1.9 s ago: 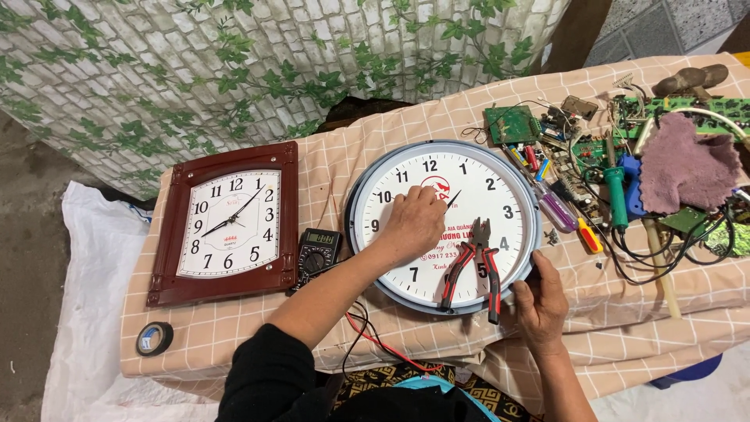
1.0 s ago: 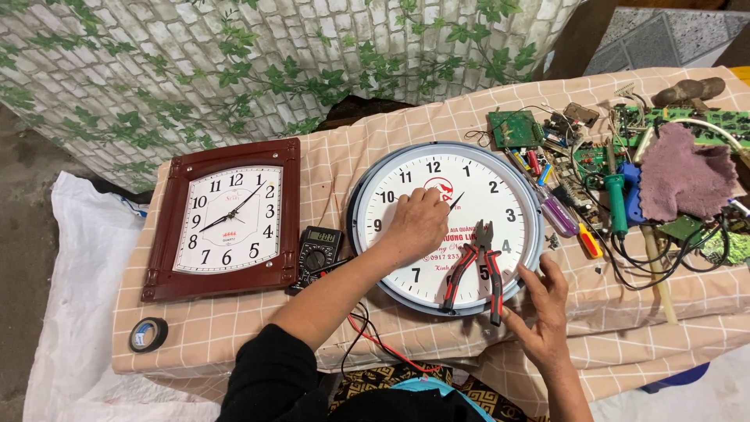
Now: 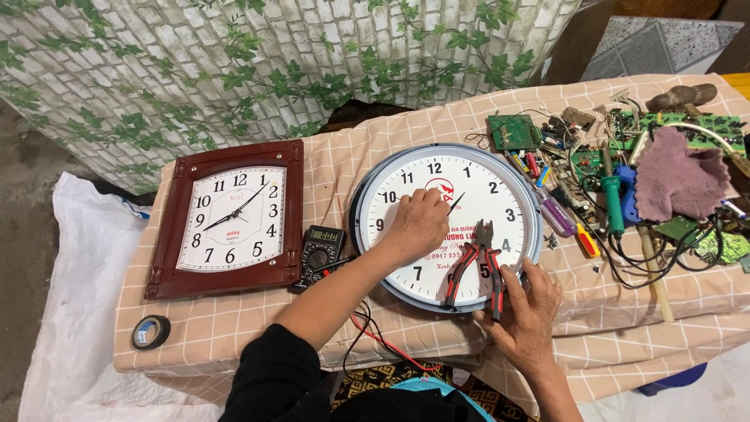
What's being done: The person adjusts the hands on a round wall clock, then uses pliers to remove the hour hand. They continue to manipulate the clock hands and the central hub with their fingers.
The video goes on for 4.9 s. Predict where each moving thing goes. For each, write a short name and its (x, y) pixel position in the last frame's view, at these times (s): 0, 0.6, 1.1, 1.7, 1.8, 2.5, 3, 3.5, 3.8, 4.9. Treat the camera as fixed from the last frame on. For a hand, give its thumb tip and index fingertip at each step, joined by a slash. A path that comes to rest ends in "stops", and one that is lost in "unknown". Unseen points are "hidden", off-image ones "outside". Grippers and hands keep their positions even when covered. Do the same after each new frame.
red and black pliers: (480, 258) (480, 258) (481, 258) (513, 243) (549, 228) (577, 216) (565, 226) (565, 225) (574, 226) (576, 227)
right hand: (479, 314)/(504, 272) (473, 313)/(497, 270) (475, 308)/(492, 268) (551, 264)/(549, 253) (595, 255)/(591, 241) (603, 225)/(604, 218) (556, 257)/(572, 224) (565, 259)/(575, 224) (574, 252)/(591, 228) (510, 248)/(518, 229)

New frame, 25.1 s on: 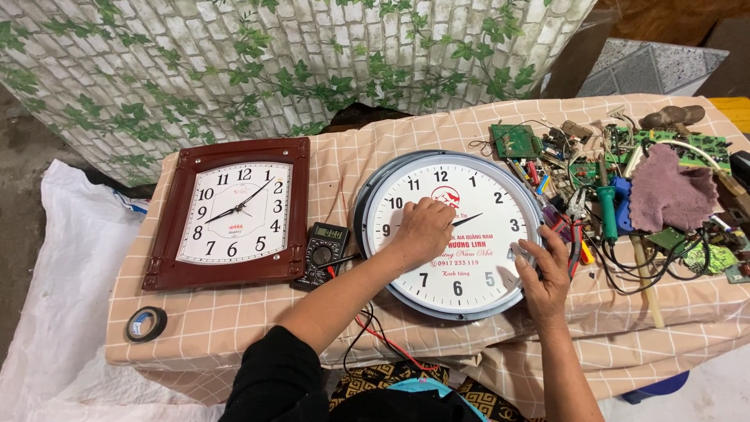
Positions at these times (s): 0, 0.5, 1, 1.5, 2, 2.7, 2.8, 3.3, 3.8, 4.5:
black clock hand: (466, 219) (466, 221) (467, 221) (467, 221) (468, 222) (463, 222) (463, 221) (443, 229) stops
left hand: (448, 227)/(449, 224) (447, 228)/(451, 224) (447, 229)/(453, 225) (447, 231)/(454, 227) (447, 233)/(453, 229) (436, 232)/(434, 231) (436, 232)/(433, 231) (435, 237)/(436, 231) (434, 239)/(432, 230) (427, 237)/(431, 231)
right hand: (518, 259)/(523, 242) (519, 261)/(523, 244) (519, 261)/(523, 245) (520, 262)/(524, 245) (520, 262)/(524, 245) (513, 238)/(524, 221) (499, 232)/(502, 218) (456, 228)/(452, 224) (456, 231)/(455, 228) (459, 230)/(459, 225)

